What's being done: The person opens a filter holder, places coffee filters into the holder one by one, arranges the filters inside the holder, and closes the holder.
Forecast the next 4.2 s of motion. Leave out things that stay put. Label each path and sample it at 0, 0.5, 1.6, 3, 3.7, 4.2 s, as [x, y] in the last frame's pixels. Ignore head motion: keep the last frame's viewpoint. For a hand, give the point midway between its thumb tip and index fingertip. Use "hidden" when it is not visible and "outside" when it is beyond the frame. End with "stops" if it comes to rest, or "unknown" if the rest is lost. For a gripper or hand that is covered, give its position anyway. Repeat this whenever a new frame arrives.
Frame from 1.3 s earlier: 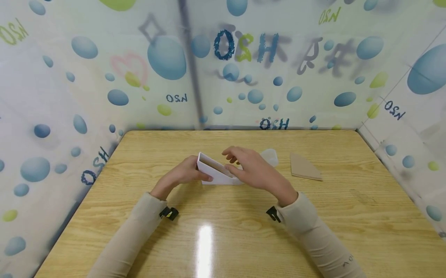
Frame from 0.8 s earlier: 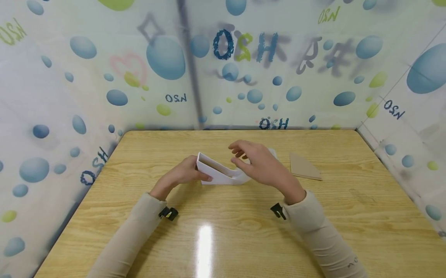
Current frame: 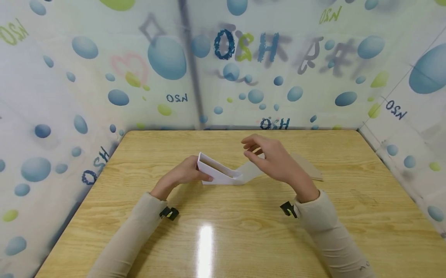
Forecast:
brown paper coffee filter: [309, 168] [309, 168] [309, 168] [299, 166] stops
right hand: [239, 148] [252, 146] [277, 144] [299, 162] [305, 169] [308, 170]

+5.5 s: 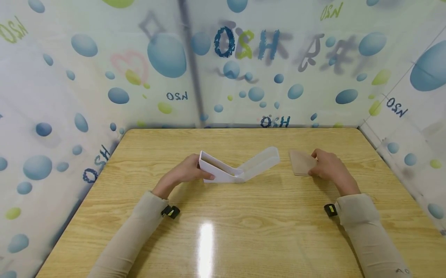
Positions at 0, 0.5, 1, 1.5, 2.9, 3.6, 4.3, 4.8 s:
brown paper coffee filter: [302, 163] [303, 161] [305, 153] [305, 139] [292, 125] [280, 127] [261, 129] [248, 130]
right hand: [307, 165] [308, 162] [310, 155] [313, 142] [304, 127] [291, 129] [271, 129] [259, 130]

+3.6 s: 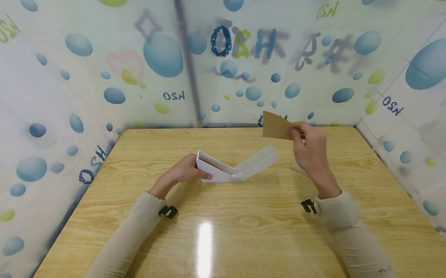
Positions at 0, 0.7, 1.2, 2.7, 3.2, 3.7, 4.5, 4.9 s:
brown paper coffee filter: [277, 127] [258, 129] [245, 129] [227, 141] [224, 144] [223, 146] [218, 151] [215, 156]
right hand: [288, 128] [268, 128] [256, 129] [236, 141] [234, 146] [232, 148] [227, 153] [225, 156]

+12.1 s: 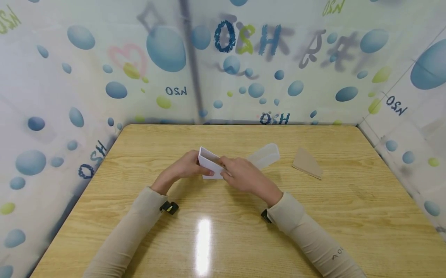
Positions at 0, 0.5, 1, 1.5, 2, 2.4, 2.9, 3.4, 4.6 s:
right hand: [215, 168] [215, 167] [219, 161] [229, 149] [256, 133] [268, 133] [289, 140] [300, 144] [308, 161]

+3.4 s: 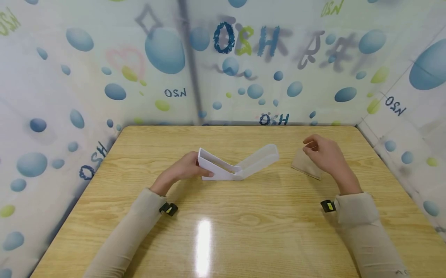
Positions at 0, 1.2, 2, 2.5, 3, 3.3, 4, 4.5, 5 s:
brown paper coffee filter: [304, 164] [302, 161] [303, 162] [303, 161] [303, 161] [303, 162] [302, 162] [304, 160] [306, 154]
right hand: [300, 145] [307, 161] [309, 162] [308, 162] [307, 163] [306, 163] [306, 165] [309, 163] [312, 151]

